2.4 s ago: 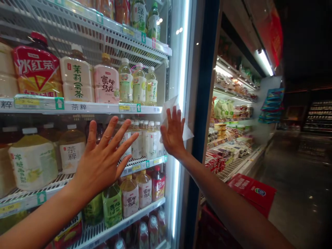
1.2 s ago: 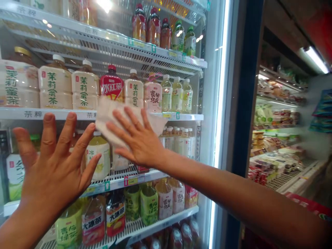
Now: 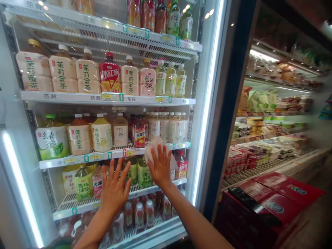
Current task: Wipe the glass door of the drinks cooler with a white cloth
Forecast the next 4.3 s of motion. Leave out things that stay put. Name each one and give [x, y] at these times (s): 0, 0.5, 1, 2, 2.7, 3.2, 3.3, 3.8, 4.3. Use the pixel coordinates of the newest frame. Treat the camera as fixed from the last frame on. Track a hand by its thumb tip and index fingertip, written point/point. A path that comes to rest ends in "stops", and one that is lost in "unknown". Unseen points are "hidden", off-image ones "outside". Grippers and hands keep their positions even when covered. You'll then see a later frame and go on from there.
white cloth: [159, 152] [151, 166] [150, 165] [174, 154] [160, 156] [141, 160] [130, 175] [157, 181] [181, 169]
left hand: [129, 178]/[130, 163] [129, 178]/[129, 164] [130, 181]/[132, 167] [143, 180]/[147, 166] [131, 183]/[133, 170] [114, 189]/[113, 177] [114, 190]/[113, 178] [132, 188]/[131, 175] [145, 189]/[146, 176]
right hand: [148, 163]/[151, 150] [144, 171]/[143, 159] [141, 171]/[140, 158] [163, 160]/[170, 150] [147, 166]/[153, 154] [128, 174]/[132, 160] [125, 186]/[122, 173] [154, 185]/[150, 178] [168, 176]/[174, 166]

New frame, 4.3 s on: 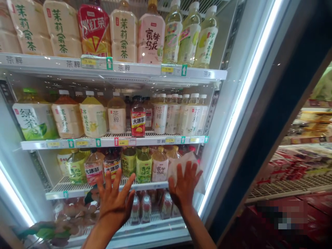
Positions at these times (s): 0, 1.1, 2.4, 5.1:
white cloth: [186, 172] [120, 155] [150, 128] outside
right hand: [167, 177]/[176, 168] [111, 167]/[102, 151] [139, 142]/[139, 121] [38, 27]/outside

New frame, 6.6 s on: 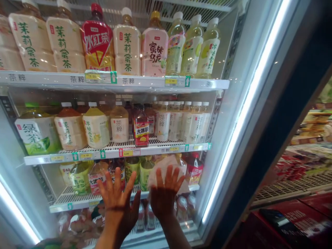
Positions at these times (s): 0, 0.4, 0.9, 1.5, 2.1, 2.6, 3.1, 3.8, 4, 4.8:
white cloth: [168, 175] [174, 178] [176, 167] [107, 179] [126, 159] [150, 178] [169, 168] [101, 148] [88, 148] [132, 177]
left hand: [137, 190]/[133, 175] [139, 189]/[142, 175] [131, 188]/[128, 174] [80, 188]/[65, 176] [82, 189]/[60, 178] [109, 190]/[102, 180] [110, 187]/[103, 176] [80, 186]/[54, 176] [76, 187]/[50, 177] [109, 188]/[98, 177]
right hand: [160, 182]/[166, 167] [164, 181]/[170, 169] [161, 173]/[169, 161] [94, 180]/[90, 167] [109, 169]/[107, 153] [149, 176]/[150, 165] [155, 170]/[157, 158] [90, 163]/[79, 143] [81, 161]/[68, 139] [132, 175]/[127, 162]

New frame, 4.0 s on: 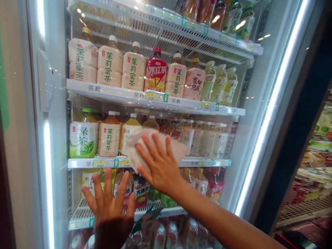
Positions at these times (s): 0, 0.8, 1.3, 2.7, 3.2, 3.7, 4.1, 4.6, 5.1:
white cloth: [154, 150] [181, 183] [215, 188] [163, 185] [166, 199] [179, 204] [194, 195] [205, 201] [184, 201]
left hand: [131, 190]/[127, 175] [162, 194]/[164, 179] [177, 195]/[183, 177] [129, 193]/[132, 176] [136, 197]/[140, 180] [156, 206]/[159, 188] [170, 211]/[175, 193] [177, 210]/[183, 194] [165, 201]/[169, 184]
right hand: [141, 163]/[140, 140] [175, 183]/[180, 168] [198, 192]/[207, 178] [147, 194]/[154, 174] [149, 203]/[154, 184] [163, 202]/[173, 187] [178, 198]/[190, 183] [191, 197]/[205, 184] [171, 198]/[179, 182]

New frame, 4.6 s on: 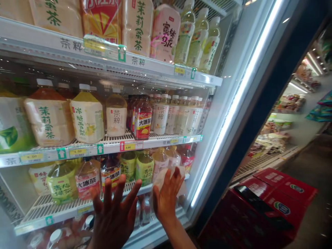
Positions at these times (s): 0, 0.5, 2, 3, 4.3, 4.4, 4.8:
white cloth: [169, 183] [147, 187] [146, 55] outside hidden outside outside
left hand: [137, 199]/[140, 184] [123, 193]/[121, 177] unknown
right hand: [157, 180]/[170, 166] [135, 185]/[140, 169] [115, 90]/[108, 41] [167, 8]/outside unknown

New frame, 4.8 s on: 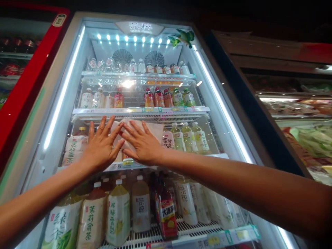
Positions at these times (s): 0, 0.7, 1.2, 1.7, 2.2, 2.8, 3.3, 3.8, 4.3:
white cloth: [140, 137] [191, 132] [208, 129] [206, 125] [162, 125] [122, 131] [105, 174] [155, 181] [211, 180]
left hand: [125, 142]/[123, 123] [179, 148]/[181, 127] [196, 148]/[198, 128] [181, 149]/[185, 127] [136, 154]/[137, 132] [87, 170]/[85, 145] [73, 204]/[70, 173] [125, 220]/[122, 187] [191, 216]/[189, 182]
right hand: [124, 145]/[122, 125] [177, 133]/[177, 117] [195, 137]/[194, 120] [186, 132]/[190, 116] [148, 132]/[149, 116] [109, 142]/[105, 129] [94, 185]/[91, 164] [143, 199]/[138, 177] [201, 186]/[200, 165]

